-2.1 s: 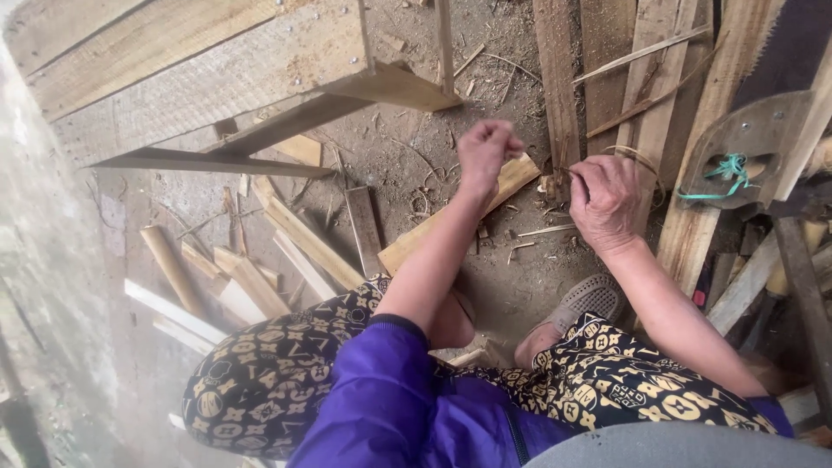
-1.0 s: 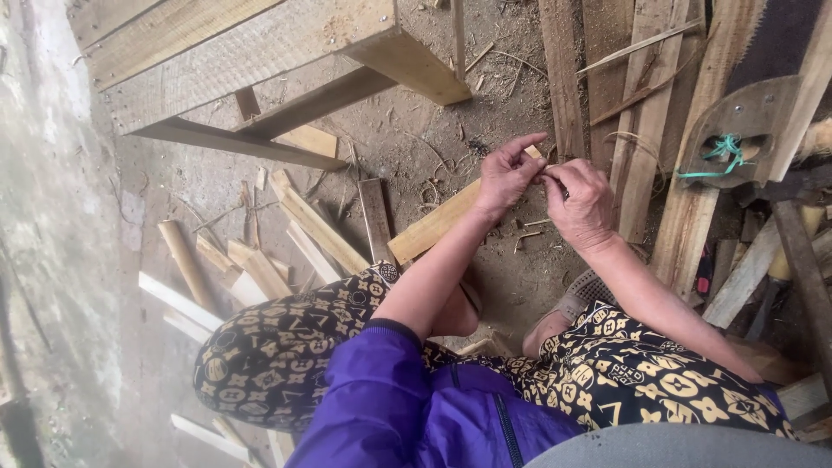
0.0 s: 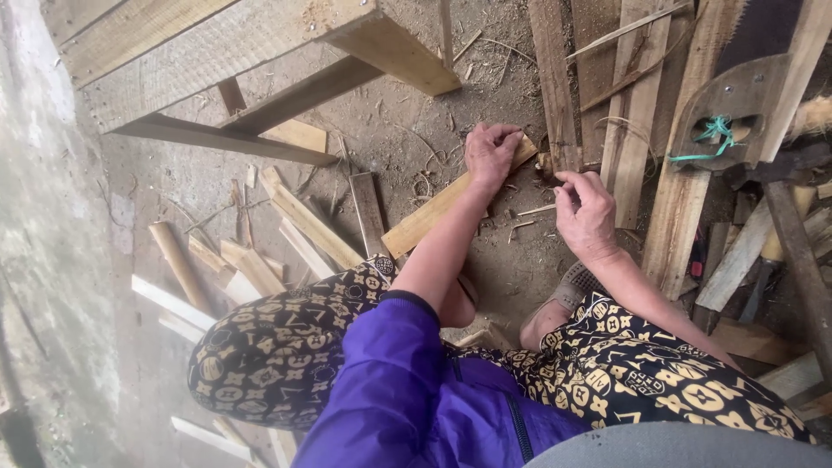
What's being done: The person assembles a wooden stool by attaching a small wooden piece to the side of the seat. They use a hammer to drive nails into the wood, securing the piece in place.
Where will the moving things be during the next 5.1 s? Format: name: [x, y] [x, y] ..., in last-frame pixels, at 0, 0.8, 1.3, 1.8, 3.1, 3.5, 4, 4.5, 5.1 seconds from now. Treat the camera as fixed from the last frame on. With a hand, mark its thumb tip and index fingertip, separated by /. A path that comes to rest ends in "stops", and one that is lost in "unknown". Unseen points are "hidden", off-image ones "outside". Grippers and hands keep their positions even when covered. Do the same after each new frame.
hammer with wooden handle: [792, 239] [792, 239] [792, 239] [792, 239] [779, 211] [645, 196] [577, 178] [557, 168] [553, 169]
right hand: [557, 188]/[556, 176] [584, 190]/[581, 181] [649, 189]/[657, 176] [712, 198]/[729, 189] [751, 224]/[751, 232] [630, 212]/[630, 213] [573, 199]/[573, 181] [550, 187]/[560, 162] [551, 188]/[558, 160]

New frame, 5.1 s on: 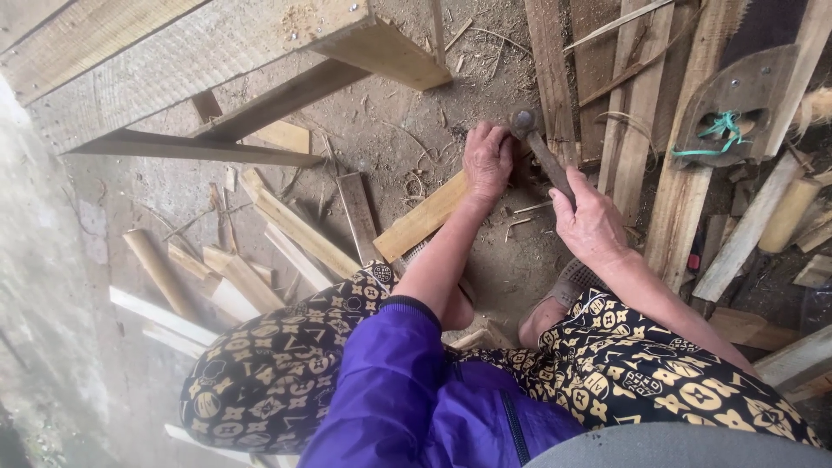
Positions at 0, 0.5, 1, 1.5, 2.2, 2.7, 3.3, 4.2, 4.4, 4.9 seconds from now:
hammer with wooden handle: [554, 172] [558, 166] [556, 168] [553, 171] [552, 182] [603, 174] [645, 179] [641, 164] [625, 157] [627, 155]
short yellowish wooden plank: [450, 199] [450, 199] [450, 198] [448, 200] [447, 201] [453, 191] [449, 188] [480, 150] stops
small metal nail: hidden hidden [516, 143] [516, 143] [518, 137] [519, 132] [515, 129] [581, 107] hidden hidden
left hand: [513, 140]/[512, 137] [513, 137]/[512, 132] [517, 169]/[500, 141] [515, 169]/[498, 144] [513, 168]/[497, 145] [507, 173]/[490, 140] [502, 169]/[486, 131] [551, 145]/[554, 100] [551, 144]/[553, 99] [546, 143]/[547, 101]
right hand: [551, 192]/[558, 162] [550, 188]/[559, 159] [552, 192]/[563, 163] [555, 193]/[562, 163] [547, 203]/[556, 175] [596, 199]/[602, 175] [634, 207]/[639, 180] [628, 188]/[640, 164] [616, 179]/[623, 156] [617, 181]/[625, 158]

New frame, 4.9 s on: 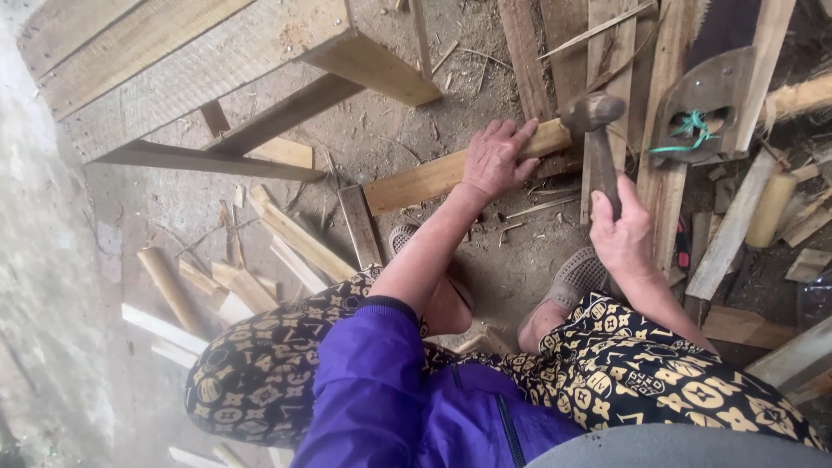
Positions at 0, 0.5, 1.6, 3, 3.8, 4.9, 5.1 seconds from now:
hammer with wooden handle: [603, 169] [612, 162] [630, 164] [449, 236] [447, 201] [432, 194] [416, 189]
short yellowish wooden plank: [467, 166] [468, 163] [465, 164] [353, 246] [350, 214] [340, 219] [338, 225]
left hand: [532, 162]/[531, 123] [535, 157]/[534, 120] [530, 161]/[530, 121] [373, 243]/[341, 226] [375, 172]/[335, 149] [381, 194]/[335, 160] [368, 190]/[334, 170]
right hand: [596, 193]/[603, 172] [607, 185]/[604, 179] [613, 192]/[622, 171] [468, 257]/[450, 233] [450, 223]/[447, 200] [432, 214]/[428, 191] [418, 210]/[414, 189]

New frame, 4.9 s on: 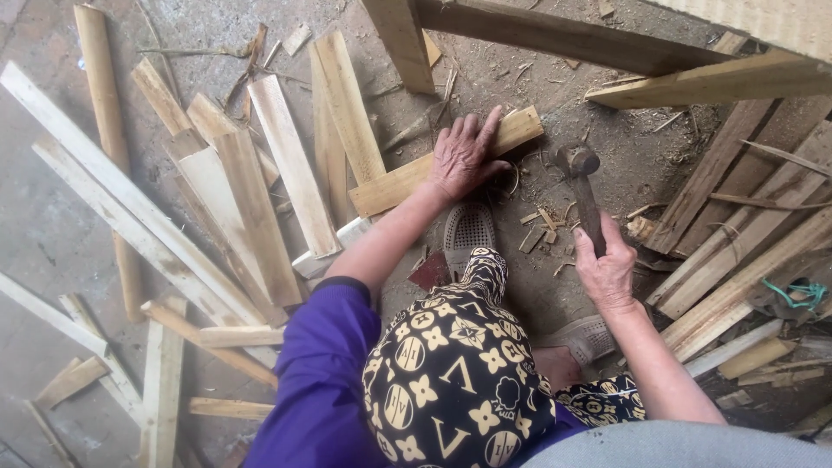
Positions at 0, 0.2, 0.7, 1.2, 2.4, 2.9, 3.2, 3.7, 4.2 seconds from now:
hammer with wooden handle: [589, 213] [580, 200] [568, 178] [559, 173] [548, 177] [546, 184] [546, 176] [564, 178] [562, 174]
left hand: [505, 168]/[498, 105] [500, 156]/[489, 114] [499, 154]/[481, 115] stops
right hand: [573, 230]/[586, 207] [566, 219]/[577, 197] [555, 199]/[564, 179] [548, 192]/[559, 170] [547, 192]/[551, 167] [549, 198]/[545, 171] [554, 189]/[550, 163] [553, 194]/[548, 192] [551, 187]/[546, 192]

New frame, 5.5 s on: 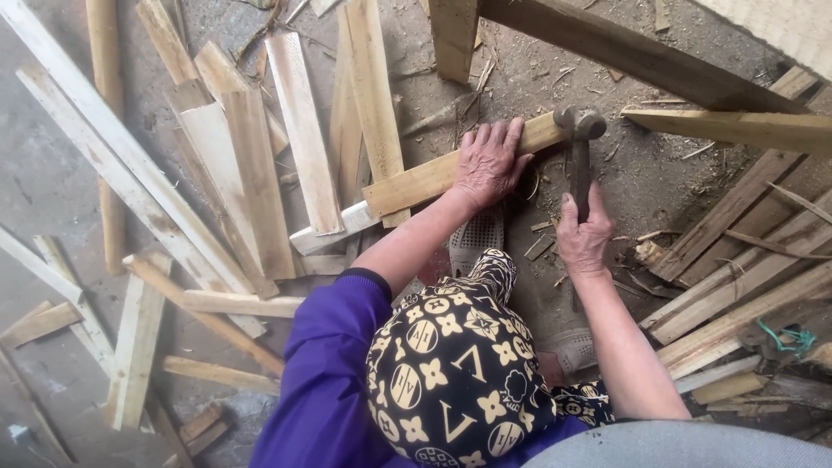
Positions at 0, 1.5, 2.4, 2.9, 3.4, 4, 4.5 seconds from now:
hammer with wooden handle: [580, 182] [611, 208] [643, 210] [640, 218] stops
short yellowish wooden plank: [464, 164] [470, 161] [481, 160] [488, 161] [490, 157] [484, 159] [499, 161]
left hand: [528, 158]/[519, 116] [524, 161]/[518, 115] [526, 158]/[521, 108] [517, 161]/[523, 117] [517, 159]/[523, 122] [513, 166]/[522, 126] [520, 164]/[535, 126]
right hand: [563, 196]/[577, 177] [602, 218]/[592, 223] [609, 221]/[602, 221] [604, 242]/[605, 239] [544, 230]/[553, 225] [650, 214]/[659, 211] [731, 150]/[719, 169]

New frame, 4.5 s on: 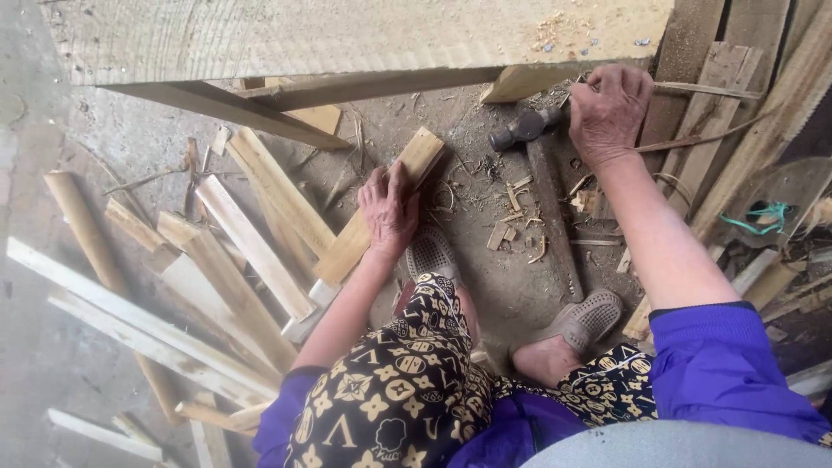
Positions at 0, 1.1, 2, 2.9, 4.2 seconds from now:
small metal nail: hidden hidden hidden [433, 189] [429, 143]
left hand: [414, 193]/[399, 161] [420, 193]/[399, 162] [446, 191]/[441, 171] [434, 194]/[426, 169] [435, 144]/[432, 144]
right hand: [584, 85]/[585, 106] [576, 92]/[584, 109] [558, 117]/[564, 120] [569, 93]/[574, 118] [499, 181]/[489, 177]

